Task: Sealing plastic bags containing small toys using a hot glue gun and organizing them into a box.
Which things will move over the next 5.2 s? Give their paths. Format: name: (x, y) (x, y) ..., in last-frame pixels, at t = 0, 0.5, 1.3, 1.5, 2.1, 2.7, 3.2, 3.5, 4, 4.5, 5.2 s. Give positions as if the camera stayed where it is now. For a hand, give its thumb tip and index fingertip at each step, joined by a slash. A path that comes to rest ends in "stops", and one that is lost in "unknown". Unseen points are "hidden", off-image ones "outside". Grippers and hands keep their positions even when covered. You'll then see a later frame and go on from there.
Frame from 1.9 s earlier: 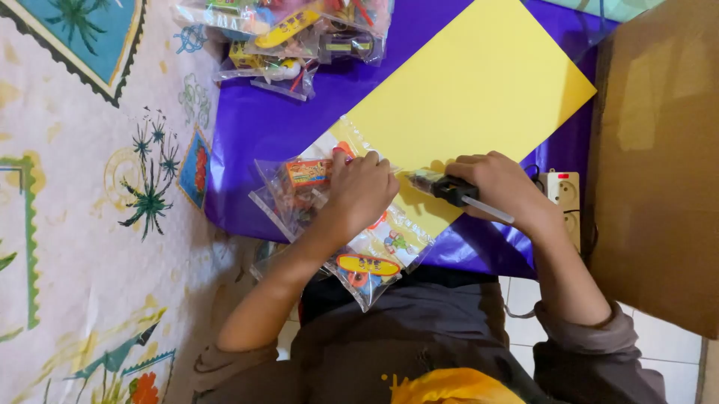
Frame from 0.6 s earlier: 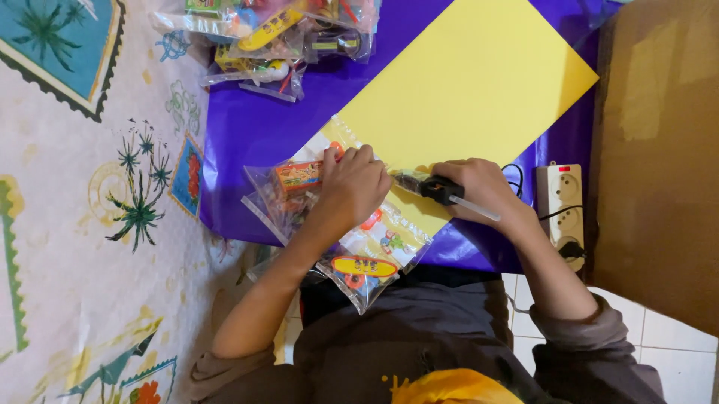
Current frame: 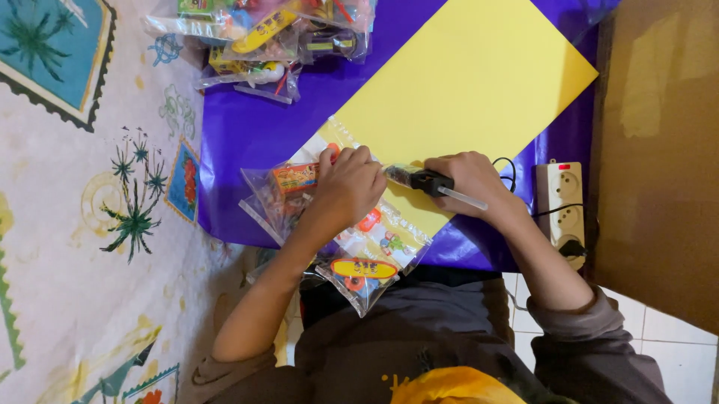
black hot glue gun: (425, 180) (426, 179) (429, 182) (431, 184) (435, 195) (458, 193) (465, 194) (468, 190) (468, 190) (470, 192) (440, 194)
left hand: (383, 174)/(374, 188) (382, 173)/(377, 183) (383, 179)/(381, 177) (382, 181)/(381, 178) (391, 188)/(386, 176) (390, 195)/(382, 175) (378, 197)/(384, 174) (384, 213)/(395, 185) (401, 214)/(393, 192) (391, 197)/(388, 194) (384, 181)/(383, 187)
right hand: (437, 192)/(440, 186) (436, 195)/(445, 187) (439, 195)/(449, 189) (440, 197)/(451, 190) (451, 199)/(453, 195) (466, 202)/(459, 193) (472, 204)/(461, 190) (474, 205)/(460, 181) (470, 202)/(459, 184) (470, 200)/(467, 193) (450, 201)/(442, 191)

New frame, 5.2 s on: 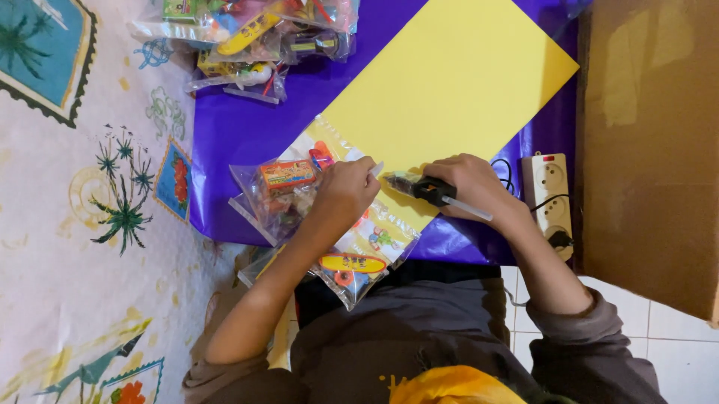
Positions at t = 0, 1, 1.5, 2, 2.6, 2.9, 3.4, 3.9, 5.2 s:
black hot glue gun: (428, 189) (422, 182) (422, 184) (424, 185) (426, 187) (427, 187) (432, 193) (461, 183) (364, 145)
left hand: (372, 176)/(372, 182) (371, 174)/(369, 180) (370, 173)/(368, 180) (370, 174)/(369, 179) (370, 175)/(369, 175) (370, 175)/(370, 176) (377, 185)/(377, 182) (377, 195)/(378, 185) (380, 200)/(379, 193)
right hand: (438, 195)/(430, 185) (433, 193)/(439, 187) (431, 191)/(440, 188) (433, 192)/(444, 188) (434, 194)/(445, 190) (436, 194)/(447, 191) (444, 199)/(447, 195) (466, 197)/(459, 184) (358, 167)/(366, 153)

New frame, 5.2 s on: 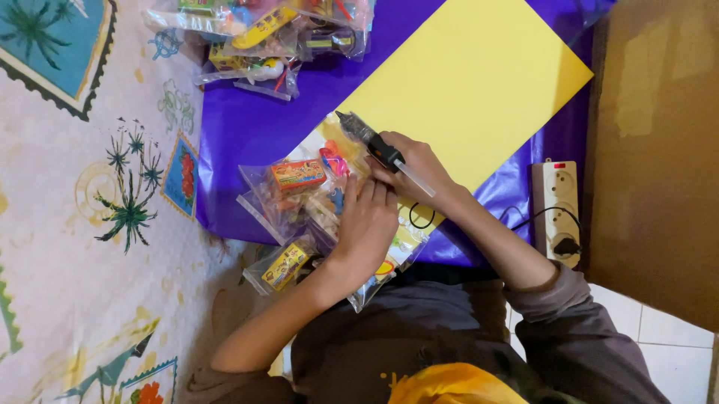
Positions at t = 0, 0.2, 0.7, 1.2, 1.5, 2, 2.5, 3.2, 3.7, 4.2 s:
black hot glue gun: (376, 145) (379, 153) (464, 184) (446, 203) (439, 200) (439, 199) (440, 200) (443, 203) (445, 204) (459, 196)
right hand: (370, 167)/(378, 153) (373, 173)/(384, 161) (453, 197)/(448, 180) (452, 211)/(446, 197) (446, 209)/(443, 196) (444, 206)/(449, 198) (445, 205)/(453, 201) (451, 213)/(451, 203) (457, 212)/(452, 206) (466, 205)/(461, 193)

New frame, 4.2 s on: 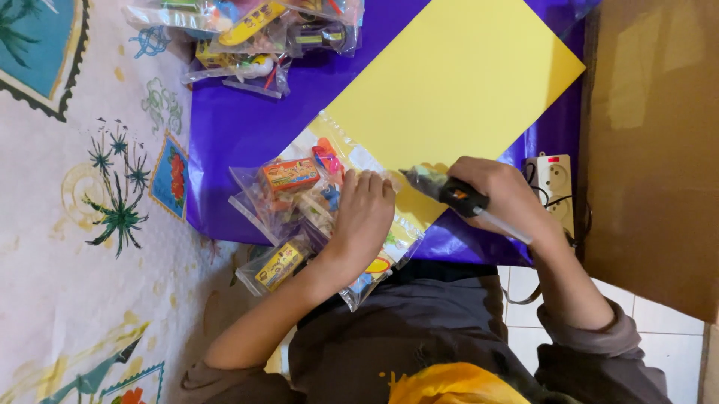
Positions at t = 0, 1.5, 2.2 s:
black hot glue gun: (454, 192) (398, 166) (489, 149)
left hand: (380, 198)/(386, 186) (387, 199)/(387, 194) (397, 209)/(390, 174)
right hand: (461, 201)/(456, 189) (386, 194)/(406, 181) (525, 169)/(524, 133)

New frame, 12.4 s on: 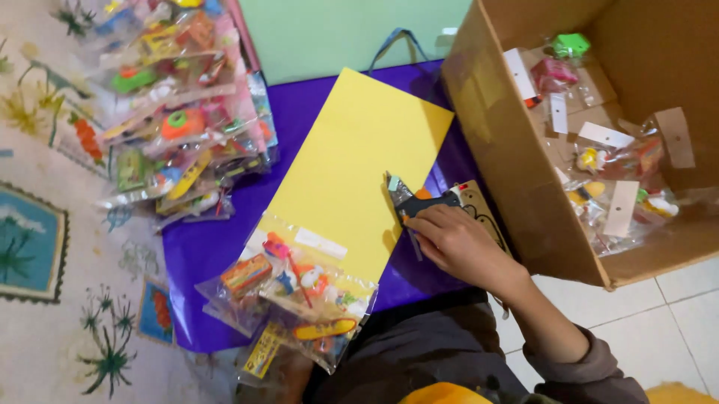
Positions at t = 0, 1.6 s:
black hot glue gun: (411, 204) (395, 223)
right hand: (418, 237)/(409, 224) (339, 292)/(315, 267)

